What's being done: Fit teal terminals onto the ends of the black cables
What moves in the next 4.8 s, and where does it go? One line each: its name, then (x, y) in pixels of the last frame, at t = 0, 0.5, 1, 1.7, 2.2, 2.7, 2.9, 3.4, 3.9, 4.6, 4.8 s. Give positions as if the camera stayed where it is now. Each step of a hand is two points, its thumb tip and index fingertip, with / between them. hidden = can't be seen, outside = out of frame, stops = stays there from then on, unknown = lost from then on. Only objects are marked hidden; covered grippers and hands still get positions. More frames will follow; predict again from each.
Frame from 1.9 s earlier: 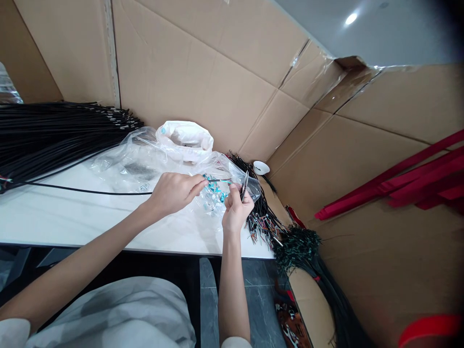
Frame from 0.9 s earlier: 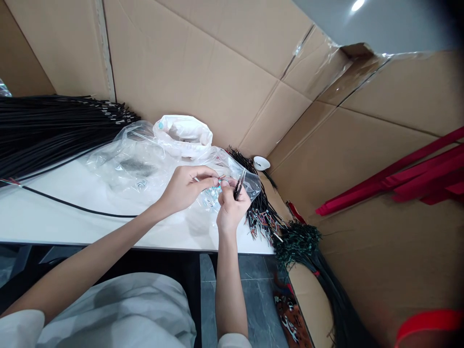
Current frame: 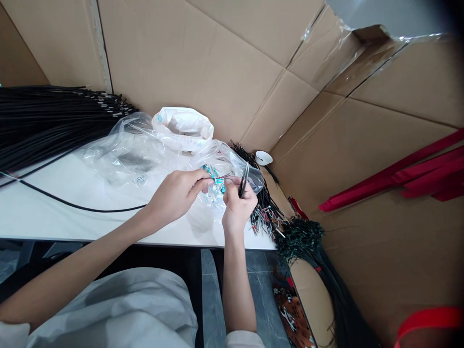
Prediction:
black cable: (120, 211) (120, 187) (129, 182) (140, 172) (138, 172) (136, 173) (136, 172) (136, 173) (134, 171) (131, 173) (130, 175)
black thread snips: (244, 182) (252, 194) (256, 197) (256, 207) (248, 208) (245, 209) (243, 209) (242, 206) (244, 203) (190, 212) (187, 214)
left hand: (210, 181)/(208, 191) (215, 190)/(210, 199) (211, 191)/(208, 192) (205, 193)/(215, 202) (207, 193)/(211, 198) (202, 192)/(209, 197) (202, 193)/(208, 198) (202, 194)/(207, 200) (200, 191)/(207, 198) (193, 189)/(199, 196) (191, 193)/(198, 199)
right hand: (227, 179)/(226, 183) (233, 191)/(231, 197) (233, 195)/(232, 198) (245, 209)/(249, 219) (242, 212)/(246, 223) (239, 214)/(242, 220) (237, 214)/(245, 221) (234, 211)/(244, 220) (238, 206)/(247, 219) (185, 213)/(191, 216) (180, 216)/(188, 210)

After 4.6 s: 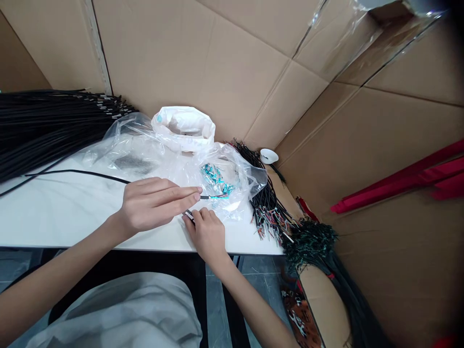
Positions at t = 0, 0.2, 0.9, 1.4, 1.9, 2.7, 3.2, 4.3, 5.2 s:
black cable: (120, 180) (119, 181) (114, 195) (111, 198) (113, 199) (111, 211) (112, 211) (112, 214) (109, 219)
black thread snips: (191, 216) (188, 217) (178, 224) stops
left hand: (190, 194)/(197, 202) (188, 199)/(196, 205) (186, 201)/(195, 207) (186, 202)/(193, 207) (185, 213)/(191, 215) (183, 234)/(192, 235) (183, 236)/(194, 239) (181, 240)/(192, 241) (191, 234)/(196, 222)
right hand: (185, 216)/(192, 219) (181, 220)/(189, 213) (222, 206)/(223, 193) (215, 201)/(214, 206) (209, 209)/(205, 213) (206, 234)/(205, 233) (206, 241)/(208, 241) (205, 241)/(205, 238) (207, 234)/(212, 243)

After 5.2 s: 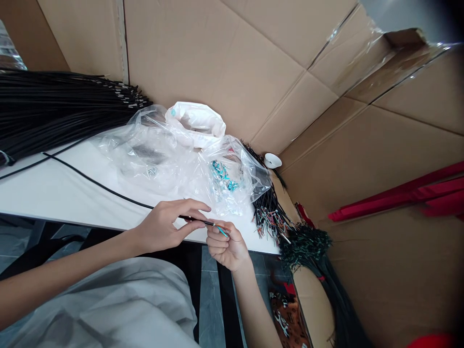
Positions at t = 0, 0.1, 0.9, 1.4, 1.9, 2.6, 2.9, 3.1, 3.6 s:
black cable: (130, 200) (129, 198) (136, 190) (133, 196) (140, 180) (135, 173) (135, 174) (134, 175) (137, 171)
left hand: (202, 223)/(209, 212) (204, 224)/(206, 212) (202, 223)/(200, 227) (196, 224)/(214, 222) (199, 223)/(216, 214) (196, 216)/(203, 210) (196, 215)/(204, 210) (196, 214)/(204, 209) (199, 209)/(208, 201)
right hand: (218, 224)/(220, 234) (218, 225)/(221, 235) (208, 234)/(200, 246) (210, 237)/(195, 246) (213, 239)/(194, 249) (238, 192)/(240, 203) (242, 171)/(236, 173) (239, 173)/(237, 175) (229, 179)/(221, 201)

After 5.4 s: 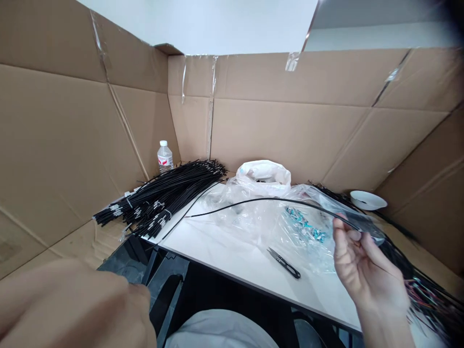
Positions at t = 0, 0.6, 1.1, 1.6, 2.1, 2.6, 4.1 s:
black cable: (279, 199) (438, 155) hidden hidden hidden hidden hidden
black cable: (187, 212) (187, 212) (187, 212) (187, 212) (183, 208) (188, 181) (194, 135)
right hand: (357, 232)/(351, 221) outside (422, 270)/(426, 284) (397, 254)/(377, 247) (334, 256)/(317, 252) (286, 248)/(281, 249) (268, 247)/(259, 261)

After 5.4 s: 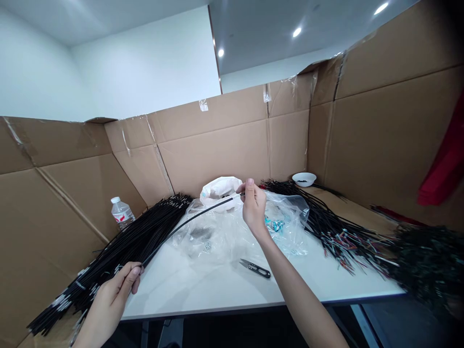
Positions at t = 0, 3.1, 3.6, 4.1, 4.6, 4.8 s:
black cable: (156, 249) (108, 268) (130, 234) (157, 217) (170, 245) (154, 257)
left hand: (141, 268)/(142, 277) (99, 268)/(96, 285) (119, 237)/(122, 243) (136, 215)/(136, 219) (195, 290)/(197, 290) (199, 290)/(199, 292)
right hand: (250, 178)/(242, 196) (257, 276)/(259, 279) (246, 257)/(242, 239) (214, 251)/(217, 265) (189, 283)/(199, 296) (192, 288)/(200, 301)

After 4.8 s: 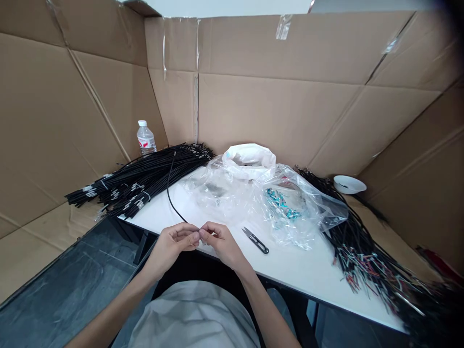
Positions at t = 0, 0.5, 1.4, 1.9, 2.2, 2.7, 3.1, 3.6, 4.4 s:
black cable: (168, 189) (172, 201) (182, 199) (181, 201) stops
left hand: (203, 234)/(200, 233) (197, 244)/(184, 236) (193, 246)/(181, 237) (189, 249)/(177, 240) (189, 250)/(177, 240) (188, 249)/(177, 237) (192, 248)/(177, 236) (193, 247)/(177, 236) (191, 252)/(181, 238)
right hand: (197, 230)/(200, 240) (191, 246)/(191, 252) (187, 251)/(190, 259) (183, 253)/(186, 264) (184, 254)/(185, 263) (184, 255)/(188, 264) (189, 249)/(194, 257) (191, 251)/(203, 255) (189, 250)/(193, 257)

